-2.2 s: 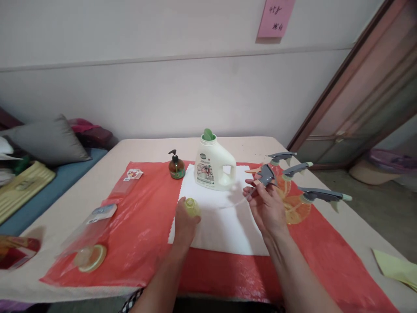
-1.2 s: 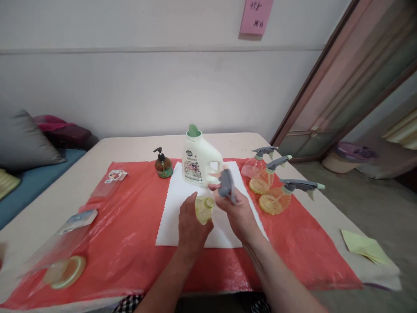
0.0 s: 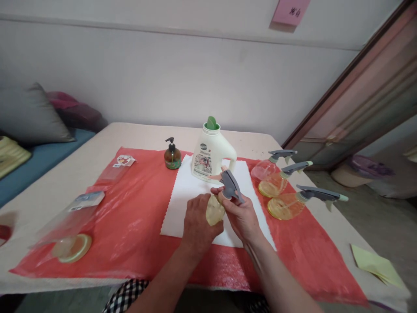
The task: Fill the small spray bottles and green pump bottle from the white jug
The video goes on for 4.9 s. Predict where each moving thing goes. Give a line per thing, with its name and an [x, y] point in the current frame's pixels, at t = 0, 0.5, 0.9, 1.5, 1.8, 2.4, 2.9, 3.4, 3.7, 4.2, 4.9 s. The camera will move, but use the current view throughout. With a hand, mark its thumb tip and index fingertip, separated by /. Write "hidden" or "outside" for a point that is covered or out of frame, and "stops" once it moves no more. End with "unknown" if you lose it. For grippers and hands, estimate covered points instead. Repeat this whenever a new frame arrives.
clear yellow spray bottle body: [214, 210] [217, 214] [213, 209] [224, 213] [222, 213] [222, 211] [215, 208] [215, 208] [212, 204] [225, 205] [222, 203]
gray spray head with pink trigger: [230, 186] [231, 186] [227, 182] [247, 174] [245, 173] [251, 177] [247, 177] [242, 177] [244, 179] [256, 176] [256, 176]
left hand: [215, 218]/[212, 196] [220, 223]/[216, 196] [217, 217]/[211, 195] [209, 197]/[211, 195] [209, 199]/[222, 203] [212, 202]/[214, 199] [207, 197]/[209, 196] [207, 200]/[207, 196] [214, 208]/[201, 195] [227, 222]/[210, 189] [230, 219]/[209, 193]
right hand: [223, 199]/[220, 191] [228, 201]/[221, 191] [221, 193]/[219, 187] [243, 189]/[239, 185] [246, 188]/[239, 182] [251, 188]/[249, 185] [238, 190]/[239, 184] [238, 188]/[235, 185] [238, 188]/[235, 187] [252, 185]/[247, 183] [252, 184]/[248, 182]

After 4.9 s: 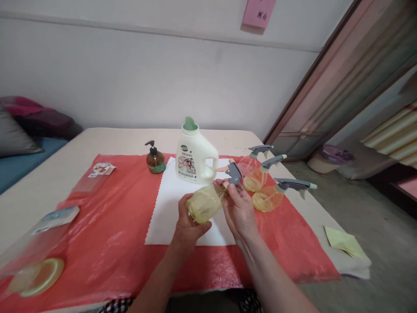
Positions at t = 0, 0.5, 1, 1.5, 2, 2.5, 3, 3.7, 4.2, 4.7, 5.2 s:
clear yellow spray bottle body: [205, 204] [206, 206] [206, 209] [207, 212] [206, 206] [205, 207] [206, 206] [211, 210] [280, 224] [279, 231] [279, 231]
gray spray head with pink trigger: [234, 174] [233, 173] [229, 174] [227, 175] [231, 175] [230, 175] [231, 175] [231, 175] [320, 203] [310, 219] [310, 219]
left hand: [212, 220]/[192, 195] [199, 209]/[202, 200] [215, 226]/[193, 201] [199, 205]/[206, 203] [200, 210]/[190, 195] [214, 219]/[192, 197] [207, 213]/[193, 194] [207, 214]/[202, 198] [184, 196]/[186, 195] [187, 199]/[185, 197] [163, 184]/[158, 185]
right hand: [231, 183]/[228, 181] [232, 184]/[226, 181] [227, 185]/[221, 183] [227, 186]/[220, 184] [228, 184]/[223, 182] [226, 184]/[220, 184] [227, 183]/[221, 183] [227, 184]/[222, 185] [293, 205]/[302, 206] [291, 232]/[310, 230] [201, 208]/[198, 200]

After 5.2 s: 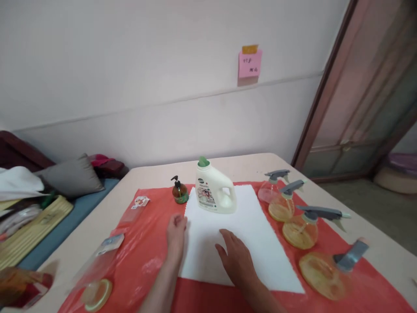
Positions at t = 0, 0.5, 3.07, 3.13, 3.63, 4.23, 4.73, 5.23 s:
green pump bottle body: [180, 194] [180, 191] [193, 225] [193, 225] [193, 225] [189, 226] [186, 229] [186, 229]
black pump head with tube: [177, 182] [175, 179] [241, 216] [240, 221] [234, 224] [227, 232] stops
white detergent jug with green spout: [213, 189] [213, 189] [213, 189] [213, 189] [213, 189] [211, 187] [247, 210] [249, 216]
left hand: [186, 212]/[182, 213] [181, 186]/[175, 184] [199, 231]/[185, 212] [199, 232]/[185, 213] [197, 235]/[184, 212] [182, 216]/[172, 207] [171, 215]/[167, 209] [170, 217]/[167, 211]
right hand: [221, 238]/[217, 229] [219, 235]/[215, 225] [244, 220]/[248, 223] [244, 223]/[249, 226] [231, 223]/[236, 214] [201, 192]/[211, 185] [221, 214]/[234, 200] unknown

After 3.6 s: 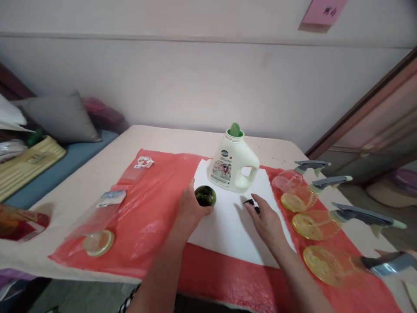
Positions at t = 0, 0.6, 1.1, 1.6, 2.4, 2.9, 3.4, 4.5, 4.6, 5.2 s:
black pump head with tube: [253, 206] [245, 214] stops
white detergent jug with green spout: [232, 163] [232, 163] [291, 198] [298, 206] [314, 225] [312, 224] [313, 220] stops
left hand: [210, 208]/[196, 183] [198, 188]/[184, 175] [185, 184]/[179, 177] [184, 186]/[180, 179] stops
right hand: [247, 203]/[251, 195] [221, 166]/[230, 160] [254, 195]/[271, 183] unknown

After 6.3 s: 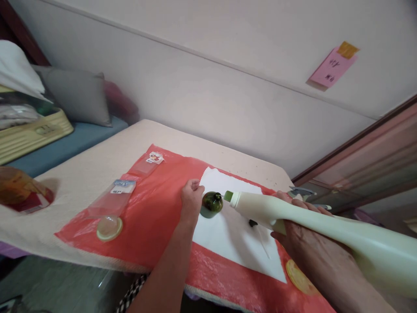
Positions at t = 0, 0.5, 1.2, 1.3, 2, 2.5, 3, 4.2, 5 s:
white detergent jug with green spout: [319, 230] [320, 229] [319, 227] [319, 227] [314, 223] [313, 223] [312, 223] [315, 223] [265, 180]
right hand: [282, 221]/[280, 195] [283, 221]/[280, 194] [281, 221]/[278, 194] [281, 222]/[277, 194] [274, 219]/[270, 189] [275, 218]/[271, 189] [276, 217]/[271, 190] [280, 216]/[281, 189] [259, 182]/[264, 180]

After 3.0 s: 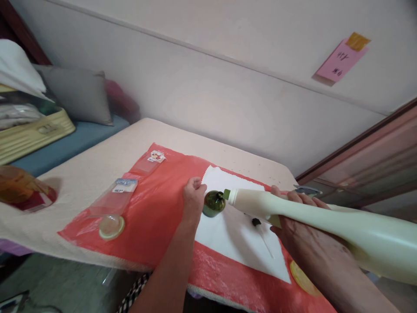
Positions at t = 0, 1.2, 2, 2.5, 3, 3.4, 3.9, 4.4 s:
white detergent jug with green spout: [318, 223] [321, 223] [268, 179] [254, 179] [254, 180] [254, 180] [265, 187] hidden
left hand: [205, 185]/[202, 180] [205, 185]/[201, 180] [206, 186]/[202, 181] [209, 187]/[204, 181] [211, 188]/[206, 182] [211, 186]/[207, 182] [214, 184]/[210, 181] [253, 229]/[243, 224]
right hand: [280, 217]/[275, 189] [283, 216]/[285, 188] [262, 181]/[267, 179] [256, 185]/[257, 185] [276, 207]/[277, 204] [265, 198]/[270, 195] [278, 202]/[277, 202] unknown

